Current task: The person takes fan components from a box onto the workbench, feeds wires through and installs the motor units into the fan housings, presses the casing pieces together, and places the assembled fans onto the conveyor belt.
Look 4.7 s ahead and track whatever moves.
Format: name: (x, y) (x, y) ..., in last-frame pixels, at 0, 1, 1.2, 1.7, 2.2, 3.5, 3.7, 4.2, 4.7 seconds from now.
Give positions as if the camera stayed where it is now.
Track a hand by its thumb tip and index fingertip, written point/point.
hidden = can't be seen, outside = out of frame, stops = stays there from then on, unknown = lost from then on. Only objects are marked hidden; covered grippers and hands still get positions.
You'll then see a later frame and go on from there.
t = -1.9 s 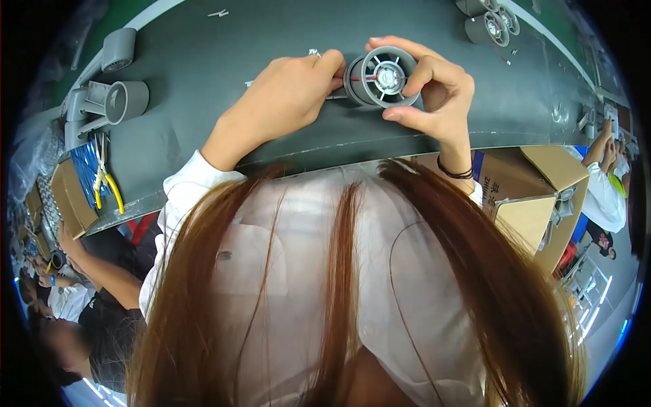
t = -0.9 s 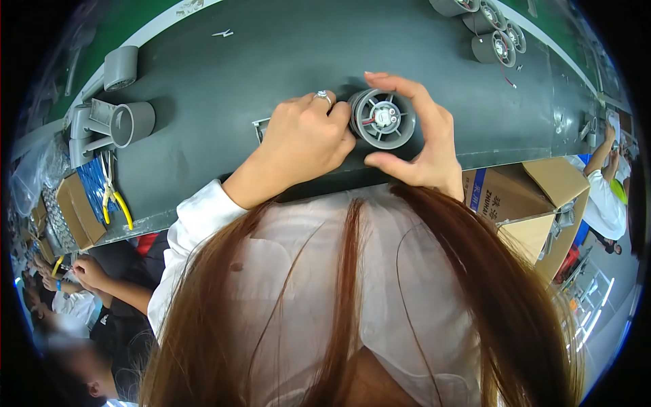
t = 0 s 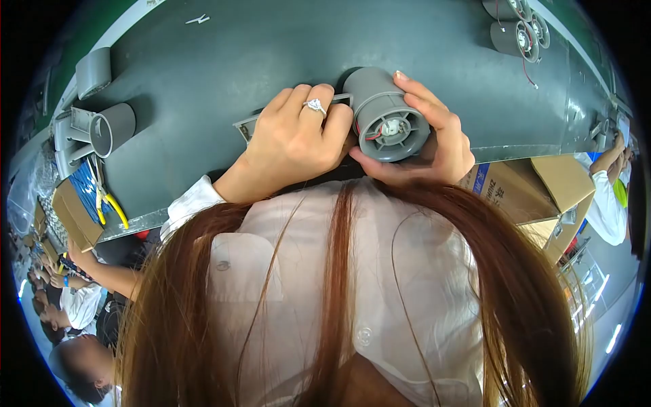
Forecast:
gray fan housing with handle: (366, 94) (338, 119) (334, 134) (344, 191) (362, 215) (375, 188) (385, 181) hidden hidden
round gray motor unit with wires: (392, 129) (362, 133) (357, 160) (369, 228) (380, 246) (408, 221) (424, 213) hidden hidden
left hand: (333, 121)/(328, 116) (323, 116)/(330, 97) (326, 115)/(326, 104) (322, 113)/(317, 111) (297, 129)/(299, 126) (285, 151)/(287, 149) (288, 154)/(287, 154) unknown
right hand: (353, 137)/(407, 93) (337, 122)/(360, 61) (338, 125)/(359, 67) (345, 119)/(368, 70) (347, 133)/(362, 77) (343, 142)/(349, 122) (346, 147)/(356, 127) (379, 117)/(389, 96) (394, 115)/(414, 93)

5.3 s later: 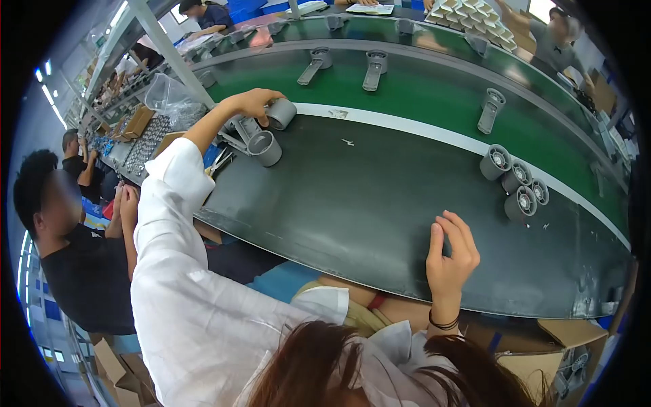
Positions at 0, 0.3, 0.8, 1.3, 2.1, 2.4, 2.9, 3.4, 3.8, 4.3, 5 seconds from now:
gray fan housing with handle: (279, 113) (293, 74) (362, 105) (374, 127) (400, 154) (403, 159) (403, 164) (404, 166) (408, 173) (406, 175) (407, 178)
round gray motor unit with wires: (495, 162) (495, 162) (495, 162) (498, 158) (448, 185) (450, 181) (448, 182) (459, 178) stops
left hand: (263, 125)/(285, 98) (293, 88)/(300, 67) (340, 94)/(355, 108) (375, 132)/(410, 144) (379, 165)/(378, 174) (383, 160)/(381, 183) (388, 173)/(388, 193) (392, 181)/(392, 201) (395, 188)/(394, 205) (394, 189)/(392, 207) (392, 188)/(393, 211)
right hand: (438, 224)/(440, 220) (461, 223)/(464, 218) (507, 152)/(522, 144) (485, 157)/(501, 144) (442, 202)/(435, 166) (442, 190)/(445, 149) (435, 193)/(438, 160) (406, 196)/(425, 136) (400, 180)/(411, 149) (404, 192)/(407, 151) (399, 200)/(405, 154)

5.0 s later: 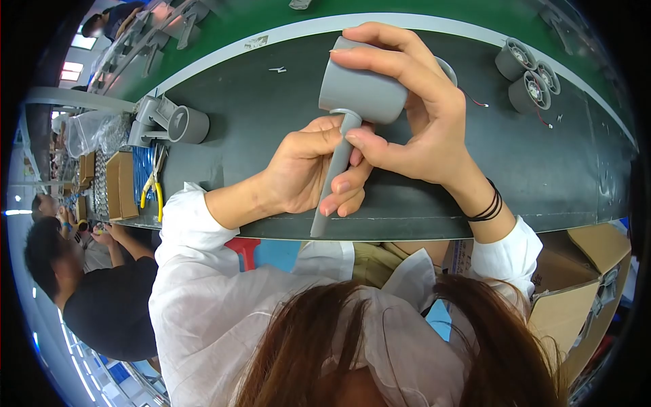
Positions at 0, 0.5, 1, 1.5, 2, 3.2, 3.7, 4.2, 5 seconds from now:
gray fan housing with handle: (360, 94) (365, 91) (377, 125) (376, 126) (390, 130) (393, 133) (395, 134) (386, 117) (381, 98)
round gray motor unit with wires: (447, 72) (447, 72) (447, 72) (447, 72) (436, 100) (419, 108) (415, 126) (395, 137) (393, 125)
left hand: (342, 115)/(355, 152) (348, 119)/(357, 157) (349, 133)/(341, 129) (357, 165)/(350, 113) (355, 155)/(363, 113) (363, 159)/(365, 113) (359, 161)/(354, 121) (363, 139)/(362, 112) (353, 133)/(355, 124)
right hand: (360, 131)/(341, 58) (352, 112)/(347, 69) (419, 80)/(439, 44) (435, 93)/(435, 66) (420, 103)/(437, 86) (437, 121)/(395, 104) (437, 146)/(390, 98) (407, 164)/(375, 88) (404, 154)/(370, 79)

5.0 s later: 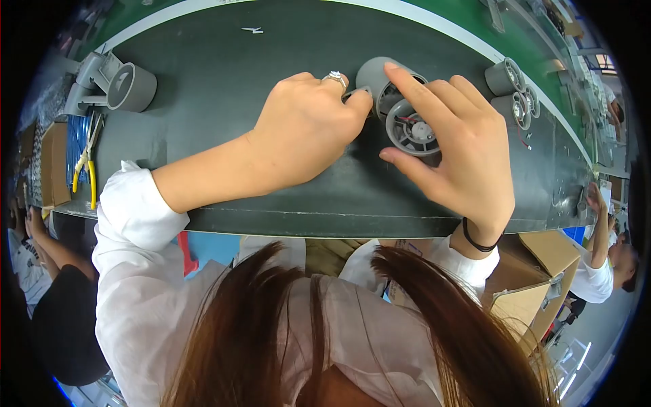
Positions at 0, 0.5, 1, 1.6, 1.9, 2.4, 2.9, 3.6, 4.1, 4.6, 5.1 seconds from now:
gray fan housing with handle: (380, 86) (380, 81) (387, 167) (360, 126) (353, 119) (351, 116) (350, 128) (351, 132) (344, 133) (334, 137) (327, 139)
round gray motor unit with wires: (417, 128) (422, 120) (413, 135) (379, 110) (382, 100) (383, 94) (386, 117) (384, 110) (380, 113) (366, 127) (361, 132)
left hand: (338, 119)/(345, 110) (350, 104)/(342, 98) (340, 153)/(349, 141) (311, 129)/(325, 112) (315, 125)/(324, 108) (337, 119)/(332, 104) (329, 127)/(323, 114) (323, 123)/(322, 110) (309, 127)/(319, 109) (301, 143)/(304, 134) (295, 157)/(298, 148)
right hand: (399, 154)/(390, 66) (411, 148)/(397, 62) (392, 177)/(379, 85) (354, 141)/(362, 70) (343, 139)/(373, 55) (338, 139)/(380, 54) (344, 145)/(366, 74) (341, 136)/(358, 74) (333, 140)/(354, 84) (334, 156)/(347, 87) (329, 161)/(342, 96)

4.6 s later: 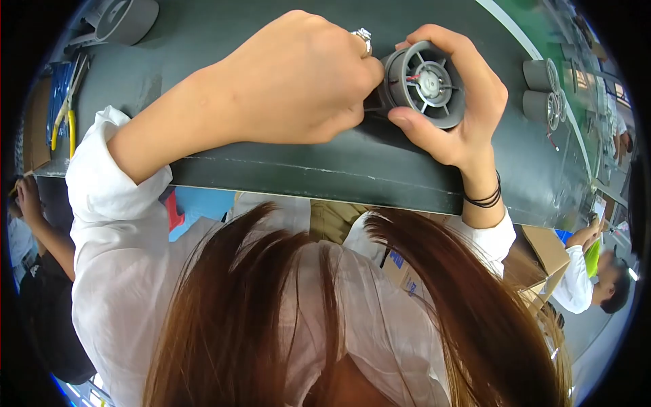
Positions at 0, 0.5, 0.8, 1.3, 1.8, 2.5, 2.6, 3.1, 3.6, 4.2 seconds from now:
gray fan housing with handle: (387, 88) (380, 88) (375, 90) (378, 90) (383, 88) (371, 91) (370, 91) (364, 93) (362, 97) (368, 98)
round gray motor unit with wires: (426, 84) (421, 89) (415, 92) (416, 94) (418, 104) (411, 101) (410, 99) (399, 98) (397, 102) (404, 103)
left hand: (342, 88)/(350, 78) (329, 104)/(338, 92) (329, 103)/(336, 93) (333, 104)/(333, 90) (334, 102)/(328, 89) (329, 120)/(321, 112) (323, 123)/(319, 114) (313, 136)/(311, 122) (303, 136)/(310, 120) (331, 115)/(337, 110)
right hand: (386, 109)/(415, 35) (382, 114)/(408, 43) (376, 119)/(405, 42) (378, 114)/(407, 44) (377, 116)/(419, 50) (378, 121)/(406, 51) (374, 121)/(402, 51) (374, 137)/(377, 49) (380, 140)/(374, 60) (375, 124)/(388, 63)

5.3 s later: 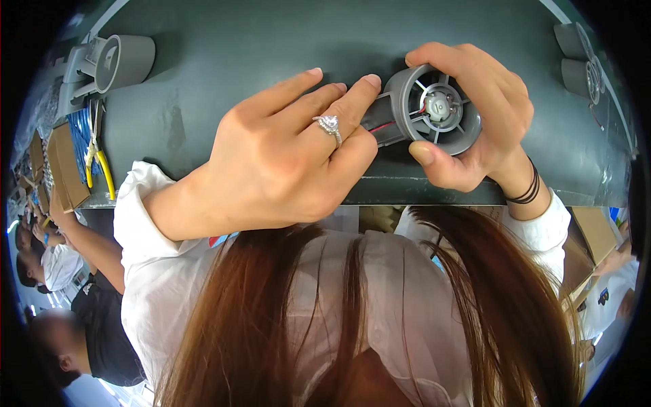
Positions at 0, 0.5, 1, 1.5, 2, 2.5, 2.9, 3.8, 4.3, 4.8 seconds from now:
gray fan housing with handle: (395, 110) (393, 112) (398, 118) (396, 126) (401, 138) (394, 149) (394, 149) (417, 107) (423, 95) (535, 83)
round gray motor unit with wires: (439, 108) (438, 109) (438, 114) (431, 119) (434, 133) (423, 144) (424, 144) (447, 100) (450, 89) (543, 74)
left hand: (334, 141)/(322, 137) (333, 142)/(322, 139) (335, 137)/(320, 144) (331, 161)/(324, 147) (325, 169)/(324, 155) (322, 160)/(304, 172) (320, 174)/(307, 167) (364, 165)/(383, 112) (357, 143)/(372, 113) (431, 146)/(427, 63)
right hand: (406, 138)/(427, 54) (408, 143)/(423, 57) (414, 150)/(416, 61) (418, 121)/(396, 87) (421, 143)/(403, 106) (430, 141)/(405, 108) (433, 139)/(405, 109) (473, 51)/(421, 55) (481, 53)/(425, 31) (631, 170)/outside

